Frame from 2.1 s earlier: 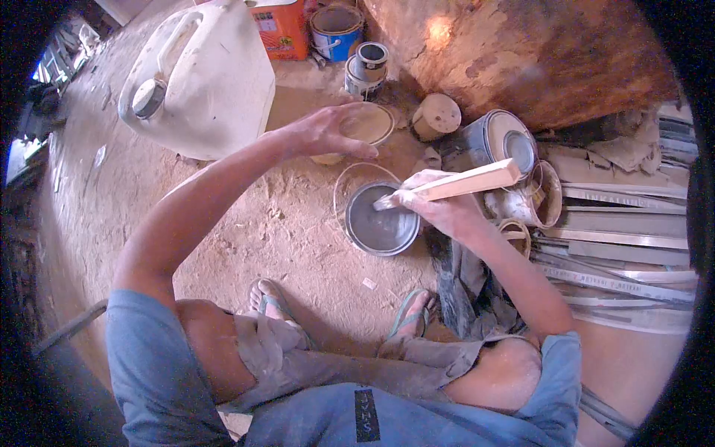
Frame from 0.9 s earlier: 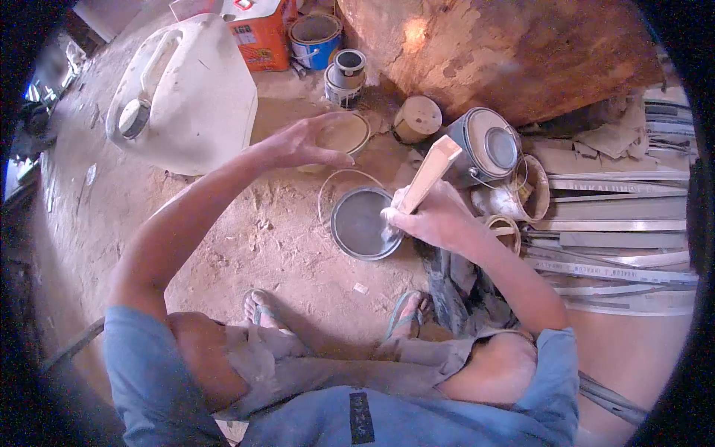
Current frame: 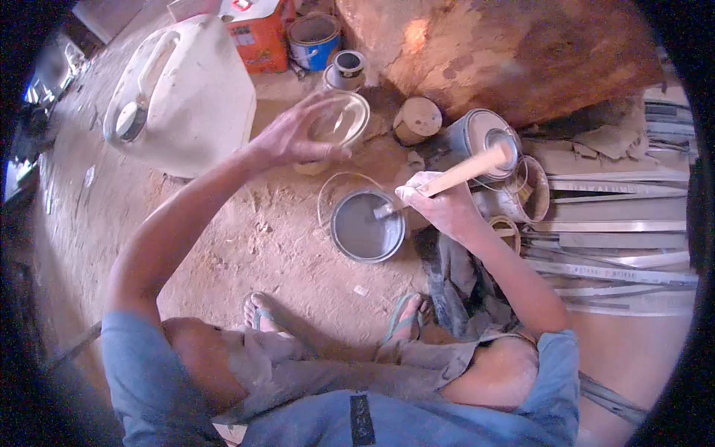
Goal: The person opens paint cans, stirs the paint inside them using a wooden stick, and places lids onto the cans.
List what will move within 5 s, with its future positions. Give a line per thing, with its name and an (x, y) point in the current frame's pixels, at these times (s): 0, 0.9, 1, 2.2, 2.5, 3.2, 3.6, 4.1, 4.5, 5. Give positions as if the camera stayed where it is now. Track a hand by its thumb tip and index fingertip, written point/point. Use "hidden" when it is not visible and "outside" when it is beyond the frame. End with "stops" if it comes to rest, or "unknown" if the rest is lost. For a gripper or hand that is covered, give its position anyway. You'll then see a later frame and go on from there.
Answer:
wooden stirring stick: (445, 182) (517, 199) (525, 204) (516, 205) (517, 206) (547, 223) (555, 259) (536, 262) (539, 265) (532, 267)
gold paint can lid with label: (338, 121) (354, 235) (345, 209) (355, 185) (360, 187) (364, 221) stops
left hand: (344, 155)/(340, 99) (336, 281)/(378, 247) (338, 257)/(375, 211) (347, 235)/(381, 181) (350, 237)/(386, 184) (353, 266)/(389, 222) (455, 195)/(477, 169) (470, 168)/(477, 165) (474, 167)/(482, 165) (480, 133)/(483, 119)
right hand: (400, 196)/(407, 201) (500, 195)/(491, 196) (509, 198)/(499, 199) (521, 197)/(513, 198) (525, 198)/(518, 197) (574, 218)/(563, 218) (584, 266)/(573, 266) (567, 269)/(557, 266) (567, 271)/(559, 270) (563, 273)/(552, 272)

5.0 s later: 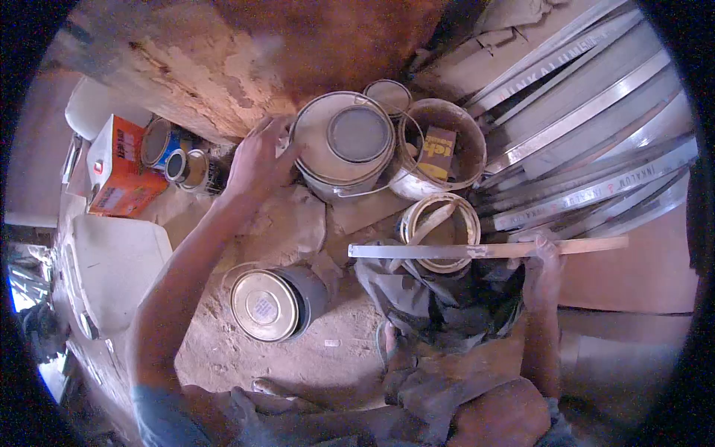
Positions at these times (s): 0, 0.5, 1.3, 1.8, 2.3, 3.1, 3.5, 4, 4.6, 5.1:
wooden stirring stick: (489, 250) (473, 262) (468, 259) (473, 260) (479, 253) (493, 258) (504, 262) (499, 266) (486, 264) (428, 88)
large lid with small grey lid stacked on it: (343, 137) (343, 137) (343, 137) (344, 141) (345, 139) (413, 136) (448, 130) (477, 126) (454, 142) (454, 142)
left hand: (300, 149)/(297, 125) (297, 131)/(287, 134) (304, 131)/(292, 132) (346, 144)/(330, 98) (345, 139)/(333, 85) (410, 128)/(429, 99) (442, 190)/(472, 168) (469, 97)/(460, 71) (431, 111)/(406, 74) (148, 155)/(152, 138)
right hand: (540, 236)/(523, 240) (521, 248)/(509, 248) (511, 246)/(500, 246) (511, 247)/(494, 249) (507, 242)/(492, 242) (511, 248)/(497, 247) (510, 252)/(499, 254) (506, 256)/(495, 257) (527, 256)/(518, 254) (378, 96)/(384, 106)

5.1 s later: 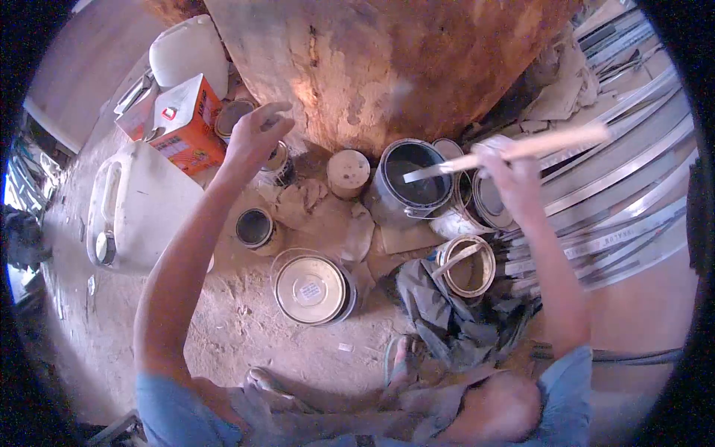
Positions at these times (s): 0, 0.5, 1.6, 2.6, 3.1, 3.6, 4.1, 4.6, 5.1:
wooden stirring stick: (505, 153) (442, 135) (464, 145) (473, 139) (473, 143) (470, 143) (502, 140) (528, 145) (488, 141)
left hand: (289, 120)/(287, 109) (227, 147)/(230, 132) (218, 167)/(221, 141) (229, 175)/(233, 148) (232, 176)/(236, 151) (233, 178)/(238, 154) (238, 182)/(239, 159) (249, 182)/(254, 161) (259, 189)/(263, 166)
right hand: (481, 150)/(478, 156) (412, 153)/(417, 161) (441, 150)/(446, 156) (447, 142)/(449, 149) (451, 149)/(453, 157) (442, 152)/(444, 163) (508, 121)/(505, 128) (563, 123)/(553, 128) (463, 143)/(461, 143)

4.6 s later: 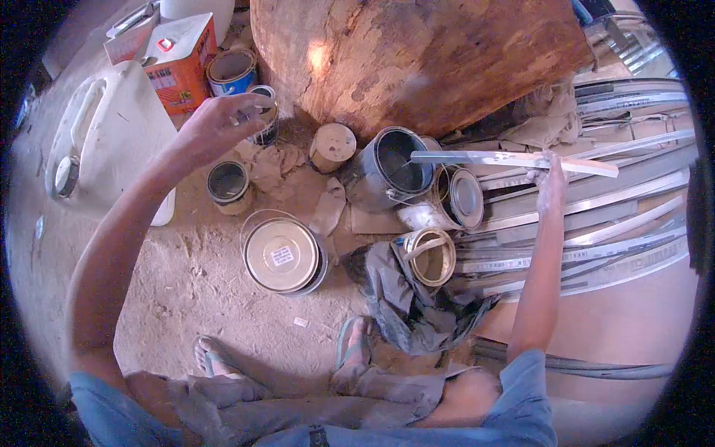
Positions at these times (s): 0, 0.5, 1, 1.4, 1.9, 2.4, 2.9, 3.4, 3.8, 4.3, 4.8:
wooden stirring stick: (514, 160) (483, 147) (466, 143) (464, 143) (463, 146) (458, 145) (464, 141) (456, 142) (457, 143) (459, 142) (465, 144)
left hand: (259, 124)/(268, 104) (269, 134)/(275, 113) (248, 138)/(255, 118) (243, 138)/(250, 117) (245, 140)/(253, 118) (244, 140)/(252, 119) (240, 141)/(246, 122) (241, 142)/(247, 121) (235, 145)/(246, 123) (237, 144)/(245, 124) (240, 149)/(247, 128)
right hand: (550, 150)/(539, 152) (462, 143)/(458, 143) (437, 144)/(438, 146) (443, 140)/(443, 144) (441, 151)/(442, 156) (441, 143)/(435, 153) (438, 139)/(439, 146) (435, 149)/(436, 155) (435, 149)/(435, 157) (441, 137)/(434, 146) (440, 145)/(440, 151)

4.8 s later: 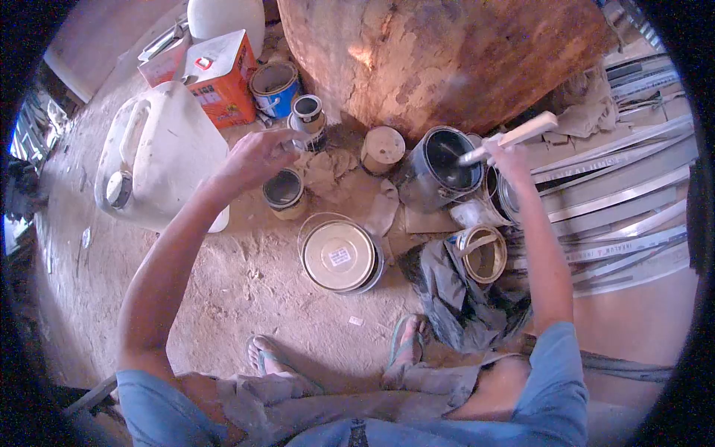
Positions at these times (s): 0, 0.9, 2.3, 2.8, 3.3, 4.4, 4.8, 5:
wooden stirring stick: (508, 139) (498, 139) (502, 137) (499, 137) (511, 137) (504, 140) (515, 139) (544, 134)
gold paint can lid with label: (338, 256) (338, 256) (338, 256) (338, 256) (337, 256) (315, 175) (310, 174) (307, 174)
left hand: (295, 157)/(299, 137) (305, 174)/(308, 154) (310, 196)/(313, 180) (314, 229)/(312, 215) (309, 239)/(303, 224) (273, 153)/(271, 159) (269, 147)/(266, 156) (270, 150)/(265, 156)
right hand: (485, 142)/(486, 147) (475, 143)/(474, 152) (480, 145)/(483, 151) (477, 144)/(478, 151) (488, 135)/(483, 143) (483, 139)/(480, 150) (501, 132)/(498, 138) (535, 127)/(535, 132)

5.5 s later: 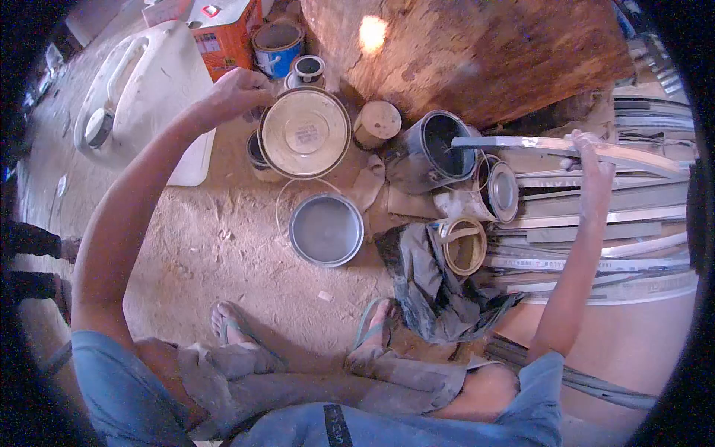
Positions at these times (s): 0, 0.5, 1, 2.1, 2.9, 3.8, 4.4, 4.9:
wooden stirring stick: (567, 148) (538, 149) (548, 155) (414, 185) (395, 203) (408, 226) (393, 260) (385, 224)
gold paint can lid with label: (306, 133) (312, 141) (309, 136) (287, 122) (258, 125) (345, 123) (464, 146) (457, 146)
left hand: (273, 100)/(265, 105) (283, 103)/(270, 110) (277, 101)/(266, 108) (271, 84)/(263, 94) (244, 87)/(239, 96) (324, 87)/(316, 99) (441, 124)/(431, 133) (409, 96)/(402, 99)
right hand: (580, 133)/(571, 139) (528, 139)/(527, 146) (575, 148)/(564, 147) (380, 184)/(382, 186) (350, 221)/(356, 219) (363, 237)/(365, 234) (364, 269)/(359, 252) (346, 246)/(349, 239)

